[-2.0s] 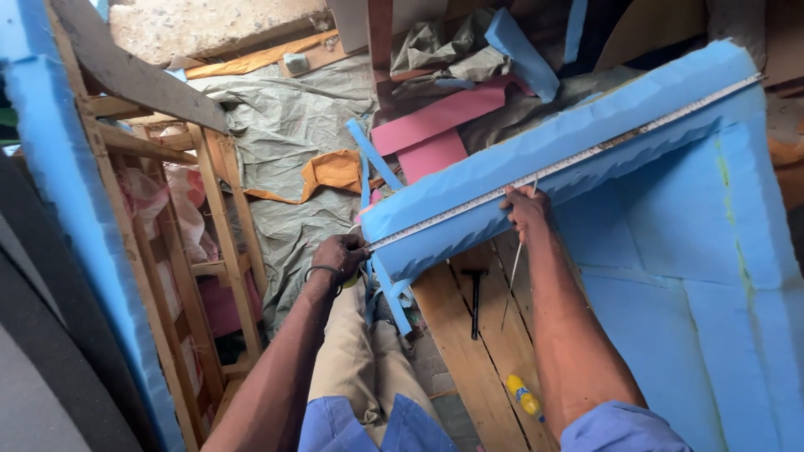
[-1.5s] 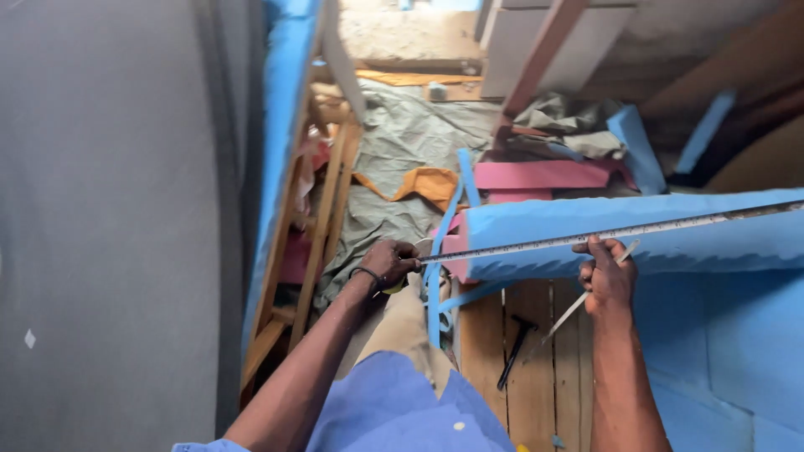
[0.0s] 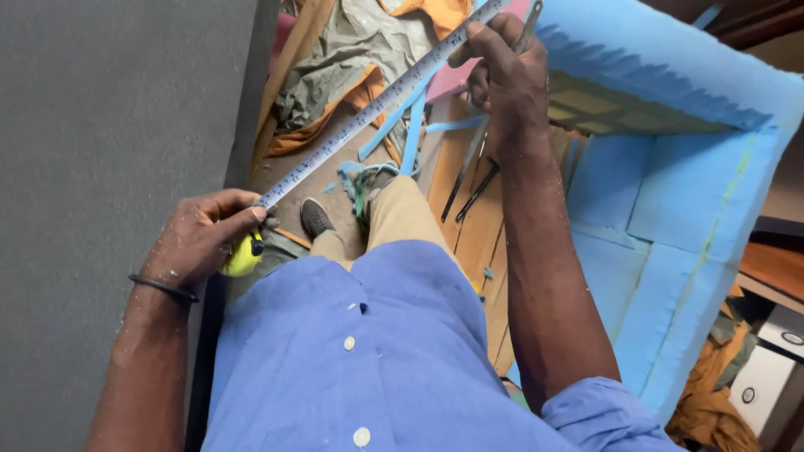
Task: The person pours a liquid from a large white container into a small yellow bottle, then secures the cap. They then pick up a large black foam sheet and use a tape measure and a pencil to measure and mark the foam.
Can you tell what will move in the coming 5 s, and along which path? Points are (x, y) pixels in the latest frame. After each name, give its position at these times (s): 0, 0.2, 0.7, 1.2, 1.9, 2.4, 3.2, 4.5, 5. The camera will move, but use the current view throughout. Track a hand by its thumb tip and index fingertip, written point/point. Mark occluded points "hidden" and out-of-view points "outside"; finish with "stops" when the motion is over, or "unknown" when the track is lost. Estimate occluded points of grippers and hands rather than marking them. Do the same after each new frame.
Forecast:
yellow tape measure: (242, 254) (249, 281) (277, 351) outside outside outside outside outside outside
thin metal hacksaw blade: (487, 119) (490, 144) (461, 173) (389, 199) (239, 381) (270, 407) (158, 365) (172, 396) (171, 404)
left hand: (261, 211)/(265, 210) (264, 233)/(269, 234) (278, 302)/(285, 305) (246, 412)/(258, 413) outside outside outside outside outside
right hand: (472, 29)/(481, 50) (471, 61)/(474, 79) (422, 115)/(430, 121) (332, 146)/(358, 143) (161, 366)/(188, 375) (152, 391)/(158, 376) (167, 381)/(157, 374) (180, 410)/(175, 404) (180, 417)/(176, 413)

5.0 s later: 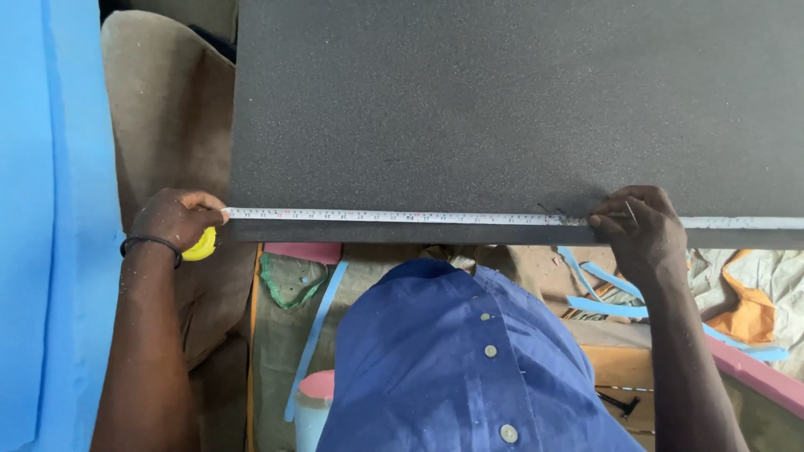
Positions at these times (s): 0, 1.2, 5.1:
yellow tape measure: (200, 242) (183, 242) (155, 235)
thin metal hacksaw blade: (632, 216) (652, 216) hidden
left hand: (224, 216)/(227, 215) (220, 219)/(221, 217) (198, 211)/(194, 219)
right hand: (596, 219)/(597, 214) (613, 224)/(614, 218) unknown

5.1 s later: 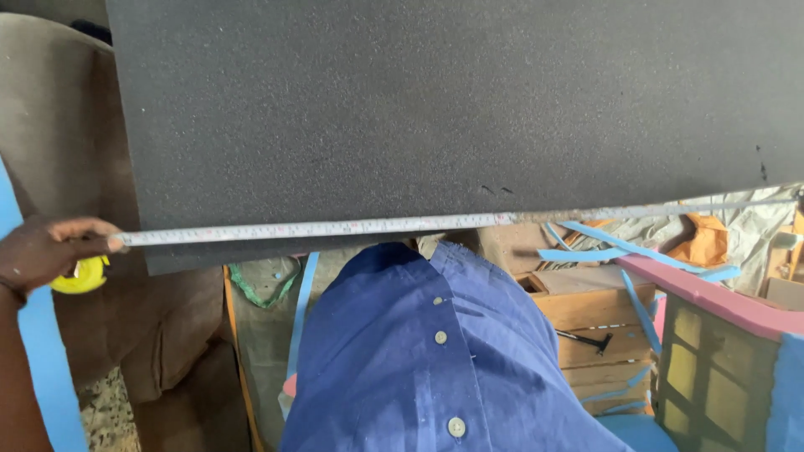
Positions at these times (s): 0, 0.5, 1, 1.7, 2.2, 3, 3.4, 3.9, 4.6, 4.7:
yellow tape measure: (80, 272) (100, 258) (328, 245) outside outside outside outside outside outside outside
large black foam sheet: (459, 107) (459, 107) (459, 107) (459, 107) (459, 107) (459, 107) (459, 107) (459, 107) outside outside
left hand: (126, 237)/(125, 245) (136, 221)/(137, 229) (371, 231)/(365, 229) outside outside outside outside outside outside outside

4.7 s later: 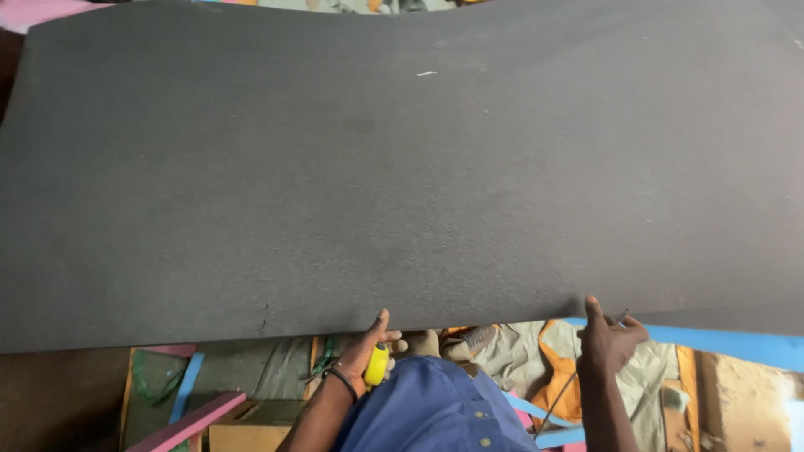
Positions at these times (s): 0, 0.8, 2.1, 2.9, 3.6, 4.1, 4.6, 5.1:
yellow tape measure: (377, 364) (306, 340) outside (240, 375) (179, 387) (147, 357) (203, 244) (212, 255)
thin metal hacksaw blade: (568, 383) (551, 345) hidden hidden (305, 414) hidden hidden hidden
large black foam sheet: (415, 173) (391, 169) (507, 201) (391, 241) stops
left hand: (382, 309)/(397, 332) (285, 291)/(319, 298) outside (262, 338)/(291, 302) (195, 372)/(223, 362) (178, 330)/(178, 345) (226, 230)/(224, 240) (240, 243)/(237, 253)
right hand: (590, 296)/(620, 318) (626, 273)/(604, 289) (747, 402)/(741, 404) (265, 348)/(282, 326) (284, 340)/(289, 321) (429, 253)/(451, 240) (323, 336)/(355, 334) (269, 400)/(301, 411)

